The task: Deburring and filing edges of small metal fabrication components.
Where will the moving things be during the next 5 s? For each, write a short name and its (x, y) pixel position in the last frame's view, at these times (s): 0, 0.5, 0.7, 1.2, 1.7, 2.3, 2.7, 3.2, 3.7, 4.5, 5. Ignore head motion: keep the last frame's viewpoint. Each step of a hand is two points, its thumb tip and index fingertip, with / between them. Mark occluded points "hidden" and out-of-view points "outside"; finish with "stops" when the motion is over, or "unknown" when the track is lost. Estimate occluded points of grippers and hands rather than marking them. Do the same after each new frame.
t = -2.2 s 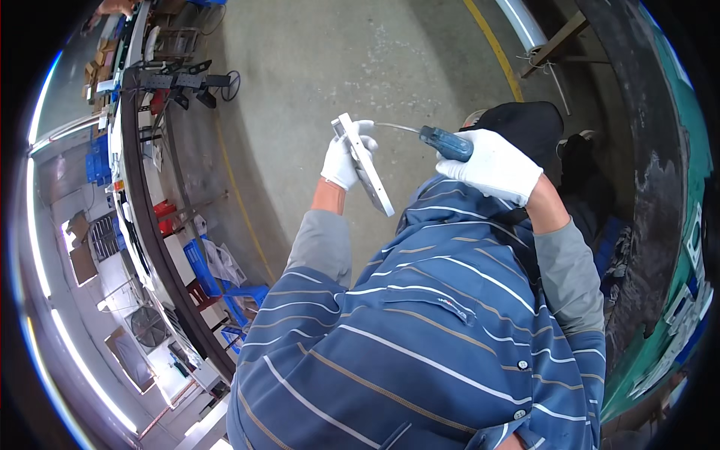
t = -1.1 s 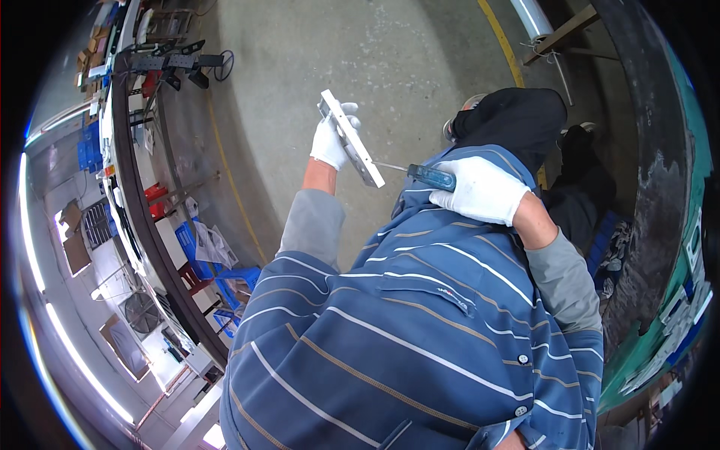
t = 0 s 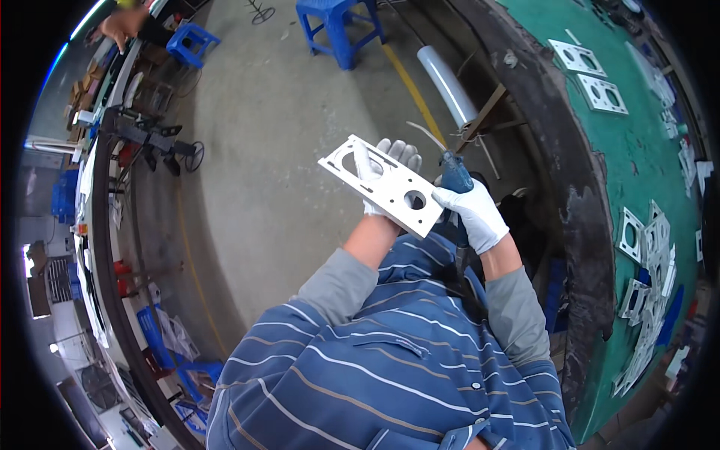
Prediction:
blue-handled deburring file: (450, 164) (470, 170) (488, 185) (597, 252) (567, 327) (521, 293) (524, 284) (509, 294) (508, 287) (382, 234) (393, 237)
machined metal plate with holes: (382, 186) (415, 159) (443, 171) (566, 223) (633, 139) (553, 12) (564, 25) stops
machined metal plate with holes: (632, 235) (632, 235) (632, 235) (632, 235) (632, 235) (632, 235) (632, 235) (637, 246) (612, 163) (331, 159) (341, 196)
left hand: (361, 141)/(384, 137) (373, 127)/(435, 113) (367, 107)/(429, 88) (536, 240)/(558, 186) (618, 137)/(614, 117) (542, 4)/outside (600, 70)/(592, 47) (622, 252)/(636, 219) (601, 157)/(611, 151) (355, 165)/(352, 157) (347, 183)/(348, 190)
right hand: (436, 192)/(438, 185) (461, 192)/(463, 184) (470, 204)/(472, 195) (573, 261)/(577, 242) (554, 328)/(558, 318) (514, 301)/(516, 295) (516, 291)/(517, 286) (499, 304)/(502, 297) (504, 298)/(502, 287) (394, 258)/(403, 260) (400, 256)/(410, 247)

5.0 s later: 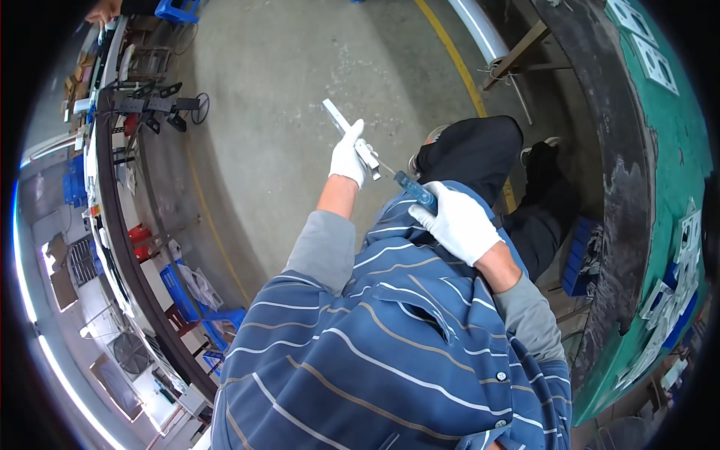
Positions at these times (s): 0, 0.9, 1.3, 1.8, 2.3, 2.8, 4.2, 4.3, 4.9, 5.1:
blue-handled deburring file: (408, 186) (392, 178) (399, 168) (392, 161) (392, 159) (396, 148) (372, 181) (372, 182) (363, 193) (361, 175)
machined metal plate with holes: (351, 137) (350, 142) (348, 139) (355, 154) (353, 159) (352, 172) (338, 155) (337, 155) (336, 157) (342, 160)
left hand: (357, 123)/(359, 130) (367, 141)/(366, 134) (363, 142)/(358, 138) (363, 163)/(357, 145) (363, 169)/(356, 156) (364, 182)/(356, 169) (337, 139)/(343, 134) (334, 136)/(343, 134) (301, 125)/(342, 124) (303, 128)/(349, 125)
right hand: (415, 209)/(428, 197) (400, 199)/(416, 194) (407, 197)/(420, 193) (403, 186)/(415, 179) (402, 183)/(414, 175) (405, 170)/(419, 172) (392, 202)/(403, 193) (392, 203)/(404, 194) (387, 207)/(399, 199) (387, 194)/(396, 182)

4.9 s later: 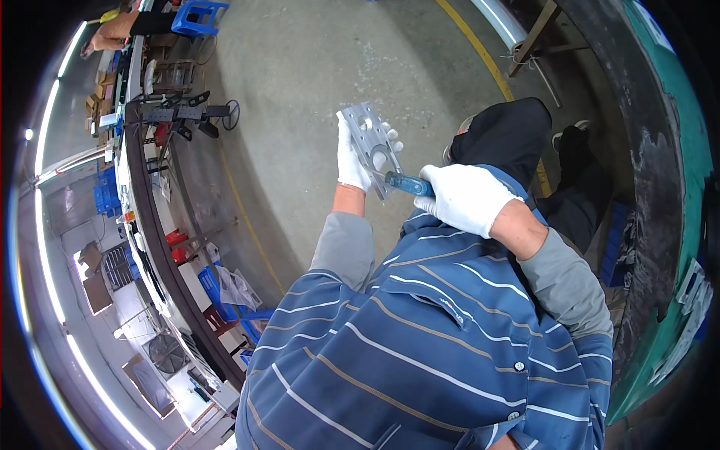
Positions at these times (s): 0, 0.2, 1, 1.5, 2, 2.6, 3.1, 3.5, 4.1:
blue-handled deburring file: (401, 181) (397, 164) (388, 156) (385, 153) (398, 152) (407, 160) (406, 175) (426, 167) (442, 179)
machined metal plate with holes: (371, 150) (378, 152) (371, 162) (379, 161) (374, 165) (371, 162) (365, 156) (355, 150) (350, 152)
left hand: (335, 121)/(375, 118) (336, 123)/(382, 118) (318, 140)/(369, 125) (323, 136)/(376, 123) (326, 137)/(365, 130) (323, 137)/(361, 125) (316, 139)/(353, 124) (309, 132)/(344, 116) (335, 135)/(348, 122)
right hand: (425, 195)/(437, 186) (424, 181)/(433, 170) (415, 170)/(425, 164) (410, 173)/(419, 164) (421, 169)/(429, 161) (422, 180)/(432, 173) (428, 193)/(438, 186) (441, 202)/(450, 195) (458, 203)/(466, 194)

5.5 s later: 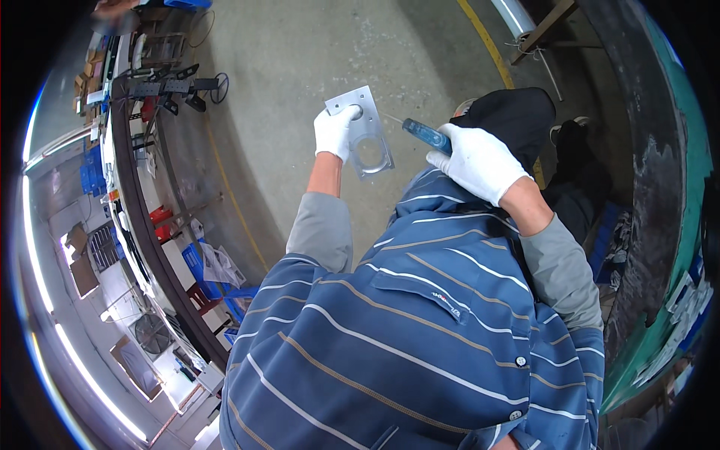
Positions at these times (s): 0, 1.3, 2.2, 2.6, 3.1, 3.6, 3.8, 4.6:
blue-handled deburring file: (417, 129) (422, 148) (449, 125) (425, 145) (410, 160) (413, 160) (416, 157) (419, 152)
machined metal plate with holes: (362, 130) (385, 122) (380, 117) (381, 123) (382, 132) (382, 133) (380, 134) hidden
left hand: (355, 114)/(350, 107) (381, 129)/(375, 116) (378, 135)/(373, 118) (378, 139)/(375, 122) (383, 143)/(375, 130) (383, 147)/(374, 135) (381, 148)/(372, 137) unknown
right hand: (439, 156)/(449, 148) (443, 171)/(449, 160) (454, 149)/(465, 155) (435, 165)/(445, 164) (423, 184)/(436, 176) (424, 184)/(436, 175) (427, 181)/(439, 173) (429, 174)/(441, 171)

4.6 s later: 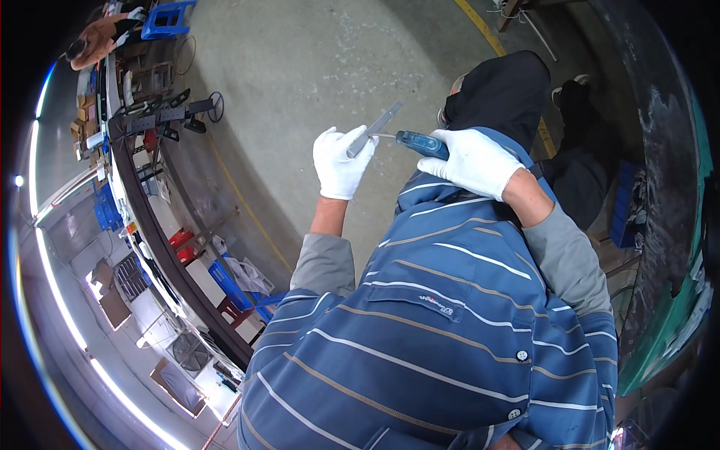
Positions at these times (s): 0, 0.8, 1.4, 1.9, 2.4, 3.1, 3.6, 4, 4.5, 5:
blue-handled deburring file: (412, 141) (419, 128) (421, 113) (420, 111) (421, 112) (423, 108) (433, 81) (428, 24) (442, 79) (480, 20)
machined metal plate with holes: hidden (367, 129) (363, 129) hidden hidden (354, 134) (370, 111) (412, 79) (425, 128) (452, 62)
right hand: (424, 162)/(438, 156) (427, 149)/(441, 144) (431, 134)/(443, 132) (430, 133)/(442, 131) (430, 133)/(444, 134) (433, 135)/(446, 134) (430, 128)/(440, 118) (422, 68)/(434, 38) (437, 117)/(438, 84) (467, 51)/(469, 32)

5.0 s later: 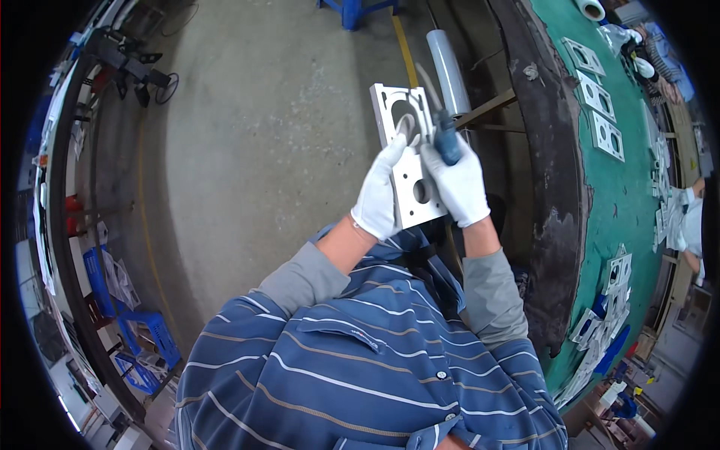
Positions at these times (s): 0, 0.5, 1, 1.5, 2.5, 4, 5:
blue-handled deburring file: (444, 133) (439, 170) (397, 199) (378, 221) (378, 217) (345, 195) (340, 191)
machined metal plate with holes: (409, 155) (366, 160) (336, 154) (319, 166) (302, 160) (294, 180) (310, 172)
left hand: (386, 135)/(427, 137) (373, 139)/(382, 140) (348, 139)/(347, 148) (329, 145)/(327, 165) (293, 150)/(291, 132) (284, 165)/(284, 147) (308, 174)/(308, 166)
right hand: (424, 152)/(430, 138) (428, 189)/(430, 176) (394, 220)/(401, 208) (383, 242)/(390, 227) (389, 234)/(396, 230) (359, 213)/(370, 211) (356, 215)/(365, 210)

